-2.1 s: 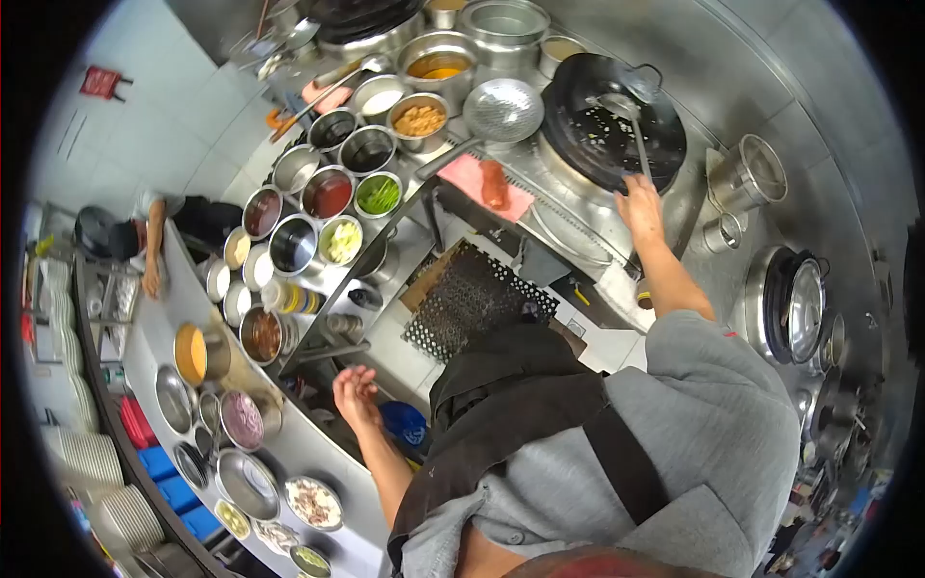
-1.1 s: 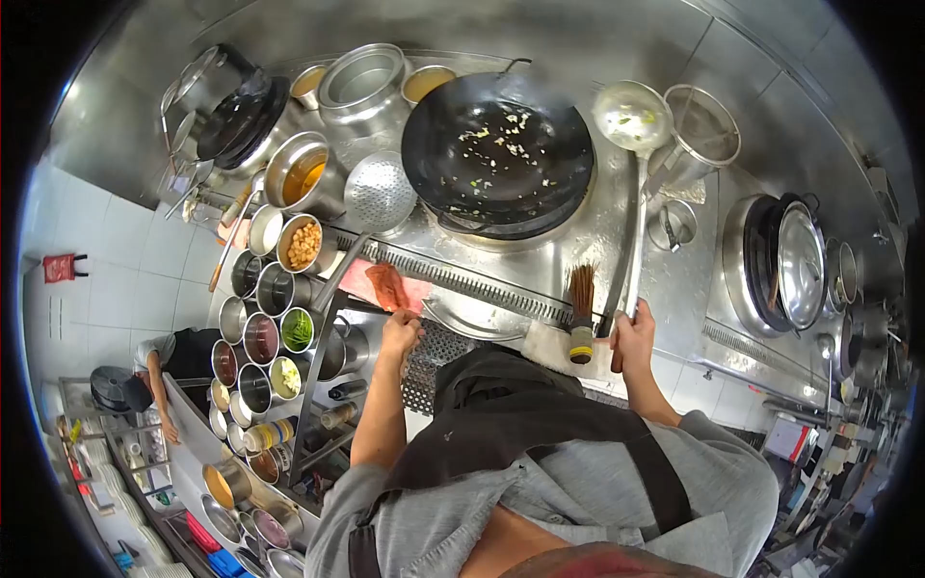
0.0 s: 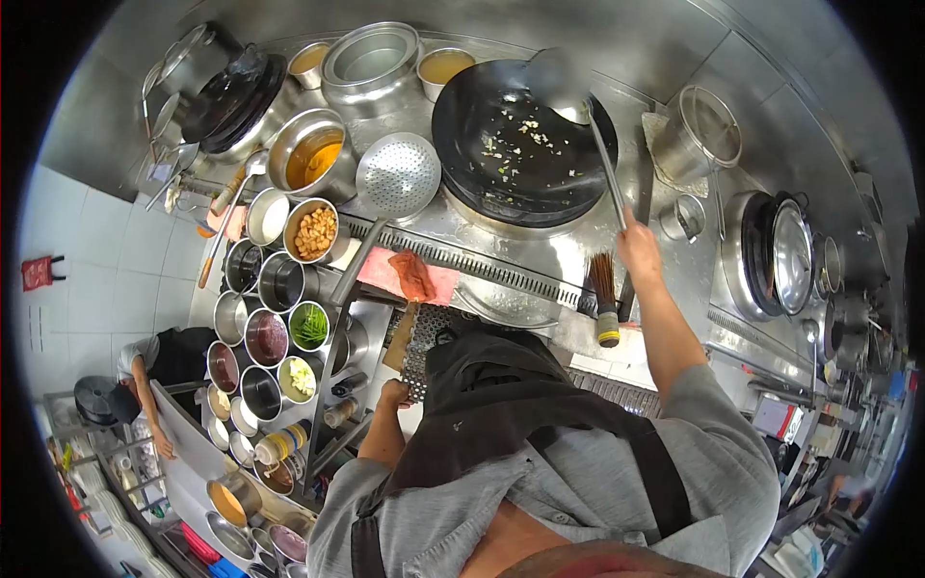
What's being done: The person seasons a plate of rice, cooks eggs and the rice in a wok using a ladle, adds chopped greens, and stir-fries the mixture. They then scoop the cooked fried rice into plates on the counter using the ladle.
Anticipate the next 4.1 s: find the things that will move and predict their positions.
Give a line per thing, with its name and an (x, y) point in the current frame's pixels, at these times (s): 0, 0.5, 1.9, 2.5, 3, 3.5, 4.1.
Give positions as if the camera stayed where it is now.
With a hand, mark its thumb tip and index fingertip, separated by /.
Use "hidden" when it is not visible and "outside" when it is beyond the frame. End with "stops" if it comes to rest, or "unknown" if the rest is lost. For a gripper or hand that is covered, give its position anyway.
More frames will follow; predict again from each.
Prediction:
long steel ladle with wooden handle: (604, 159) (587, 160) (488, 251) (379, 383) outside outside outside
left hand: (408, 388)/(409, 395) (405, 371)/(407, 373) (399, 374)/(403, 379) (477, 473)/(477, 475) (511, 524)/(516, 519) (584, 495)/(588, 494) (563, 504)/(559, 507)
right hand: (622, 235)/(627, 205) (605, 222)/(606, 194) (560, 336)/(543, 306) (501, 380)/(468, 357) outside outside outside

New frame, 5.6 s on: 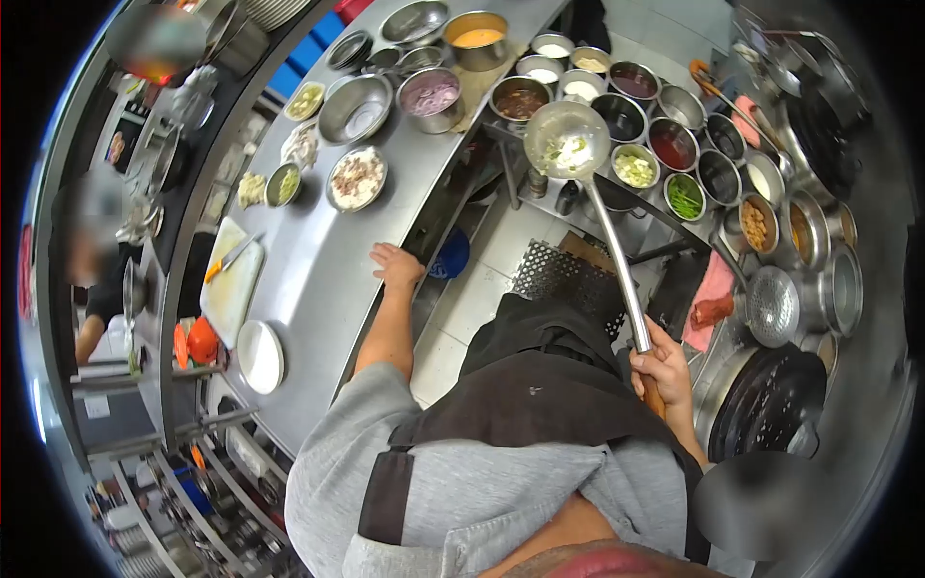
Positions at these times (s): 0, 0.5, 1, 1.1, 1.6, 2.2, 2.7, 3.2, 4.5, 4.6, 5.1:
long steel ladle with wooden handle: (614, 246) (607, 270) (675, 469) (667, 510) (667, 526) (826, 306) (815, 284) (826, 300) hidden hidden hidden
metal plate of rice and diced meat: (357, 178) (357, 178) (357, 178) (357, 178) (357, 178) (357, 178) (357, 178) (357, 178) (356, 179) (357, 179) (391, 185)
left hand: (416, 268)/(381, 244) (404, 258)/(386, 247) (400, 261)/(385, 237) (400, 261)/(383, 236) (400, 265)/(382, 235) (410, 257)/(381, 233) (424, 258)/(387, 236) (428, 257)/(385, 235) (358, 207)/(356, 210) (358, 205)/(356, 207) (381, 218)/(374, 216)
right hand: (634, 362)/(634, 316) (618, 380)/(624, 336) (598, 506)/(633, 496) (592, 518)/(622, 522) (628, 508)/(637, 518) (801, 350)/(817, 336) (802, 322)/(807, 309) (812, 346)/(814, 335) (712, 219)/(718, 207) (685, 176)/(688, 163) (563, 55)/(563, 50)

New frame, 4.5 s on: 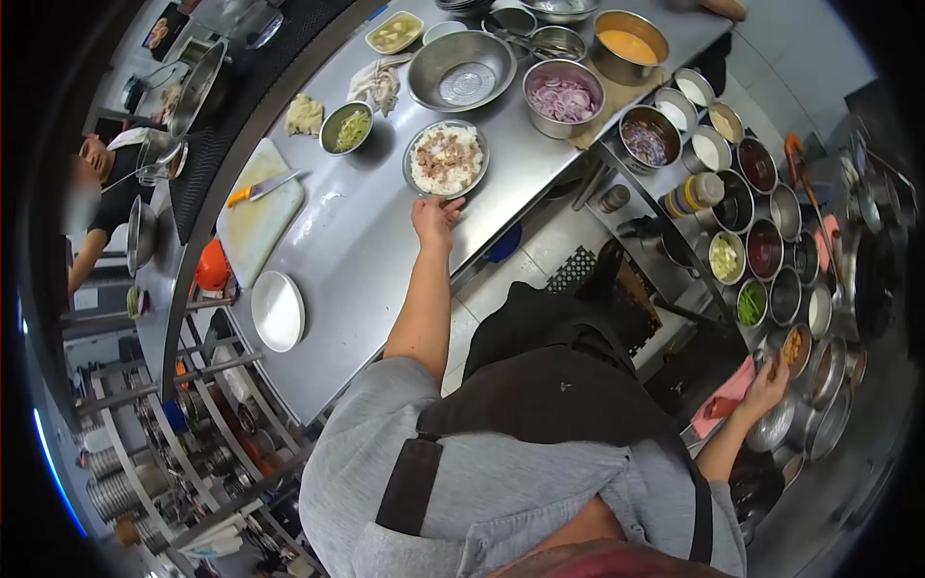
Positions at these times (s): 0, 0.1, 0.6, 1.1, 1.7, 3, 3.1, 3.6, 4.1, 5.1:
metal plate of rice and diced meat: (445, 159) (446, 158) (492, 187) (612, 144) (646, 122) (667, 100) (665, 101) (672, 101) (678, 96) (689, 101)
small metal seasoning spoon: hidden hidden hidden (695, 98) (691, 104) (702, 83) (700, 85) (703, 89) (725, 85) (734, 123)
left hand: (440, 195)/(436, 196) (440, 192)/(436, 193) (469, 226)/(463, 220) (577, 169)/(573, 155) (611, 136)/(607, 128) (639, 115)/(634, 109) (636, 117)/(631, 111) (641, 116)/(638, 108) (648, 109)/(644, 102) (658, 112)/(655, 105)
right hand: (771, 359)/(780, 350) (771, 313)/(778, 301) (716, 120)/(716, 112) (702, 101)/(699, 98) (700, 104)/(696, 103) (713, 87)/(708, 86) (713, 88)/(707, 87) (717, 92)/(712, 91) (750, 96)/(744, 95) (750, 129)/(745, 128)

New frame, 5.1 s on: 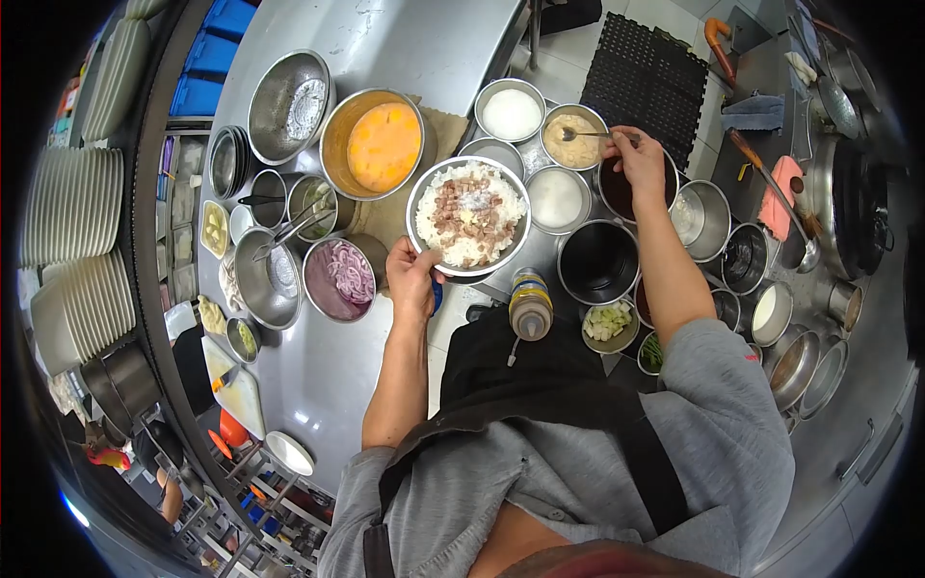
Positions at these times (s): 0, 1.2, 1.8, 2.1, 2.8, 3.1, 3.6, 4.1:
long steel ladle with wooden handle: hidden hidden hidden hidden hidden hidden (654, 531) (634, 549)
metal plate of rice and diced meat: (468, 215) (450, 218) (436, 246) (370, 334) (305, 386) stops
small metal seasoning spoon: (587, 134) (525, 107) (499, 145) (480, 160) hidden hidden hidden hidden
left hand: (437, 251)/(427, 250) (424, 257)/(415, 255) (414, 285)/(404, 282) (366, 369)/(356, 366) (319, 407)/(317, 409) (371, 401)/(375, 393) (572, 436)/(574, 430) (576, 463)/(578, 462)
right hand: (616, 133)/(610, 131) (551, 95)/(548, 95) (527, 139)/(521, 134) (466, 142)/(473, 144) (659, 358)/(663, 352) (626, 460)/(631, 454) (611, 532)/(628, 535) (582, 552)/(592, 550)

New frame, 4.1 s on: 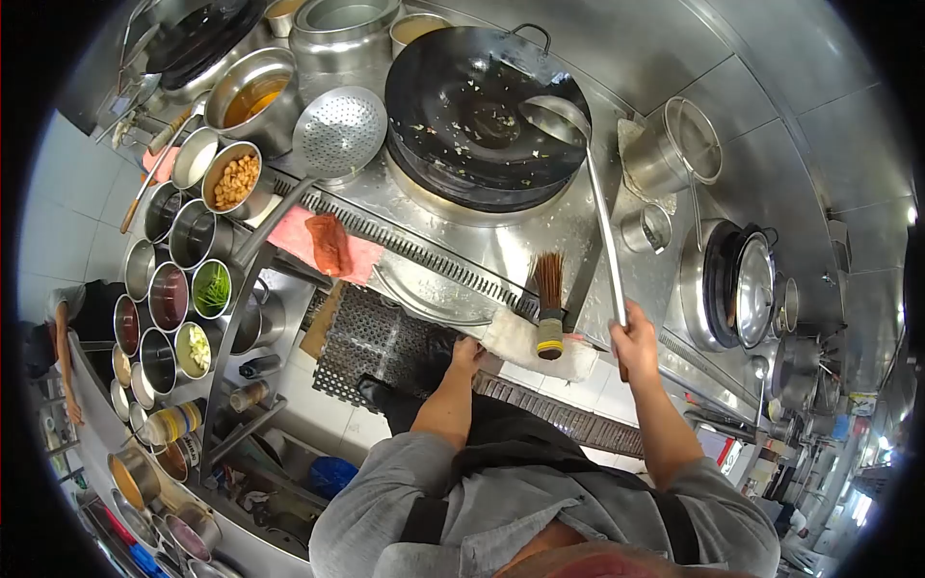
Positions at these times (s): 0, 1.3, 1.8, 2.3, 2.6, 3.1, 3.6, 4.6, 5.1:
long steel ladle with wooden handle: (601, 217) (581, 200) (474, 23) outside (334, 11) outside (639, 193) (207, 374) (108, 463)
left hand: (483, 335)/(485, 330) (351, 400)/(351, 397) (343, 456)/(340, 457) (297, 398)/(300, 401) (292, 415)/(294, 414) (297, 414)/(295, 417) (292, 382)/(296, 378) (228, 450)/(223, 441) (232, 540)/(226, 544)
right hand: (613, 326)/(618, 302) (599, 288)/(595, 273) (505, 67)/(505, 48) (423, 12)/(426, 8) (337, 11)/(339, 15) (528, 1)/(527, 6) (619, 234)/(634, 221) (277, 483)/(260, 437) (111, 461)/(99, 455)

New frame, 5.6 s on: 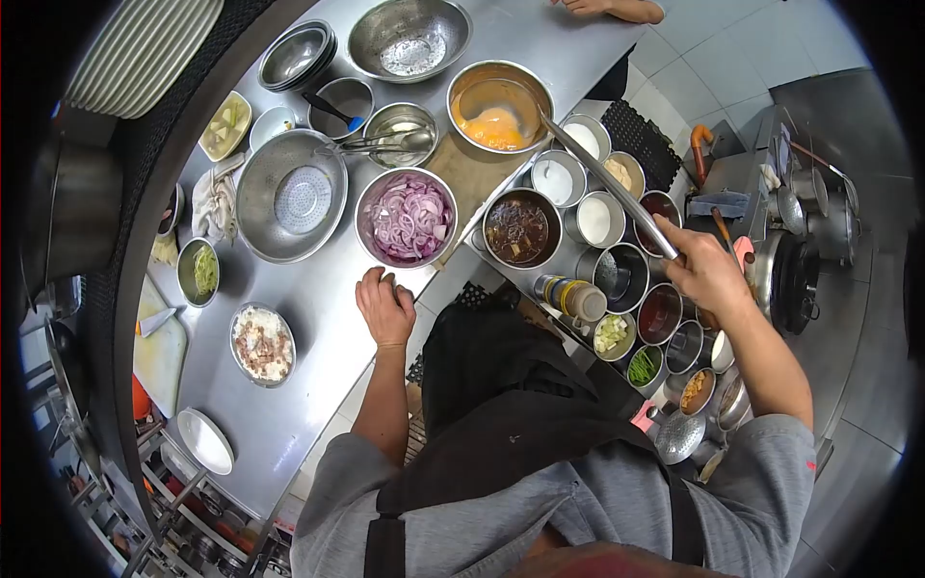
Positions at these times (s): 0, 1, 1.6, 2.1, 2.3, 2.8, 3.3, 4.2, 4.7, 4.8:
long steel ladle with wooden handle: (604, 176) (616, 179) (573, 284) (612, 537) (616, 570) (618, 563) (606, 571) (626, 554) (627, 558) (619, 556)
left hand: (400, 289)/(392, 278) (399, 290)/(391, 278) (400, 295)/(394, 283) (396, 283)/(393, 273) (397, 284)/(392, 272) (497, 413)/(501, 405) outside (479, 384)/(483, 376) (524, 421)/(518, 416) (554, 403)/(549, 398)
right hand: (673, 266)/(662, 216) (702, 273)/(673, 241) (606, 373)/(593, 329) (584, 577)/(593, 546) outside (595, 568)/(603, 565) (572, 577)/outside (585, 568)/(600, 565) (583, 569)/(601, 569) (571, 568)/(587, 565)

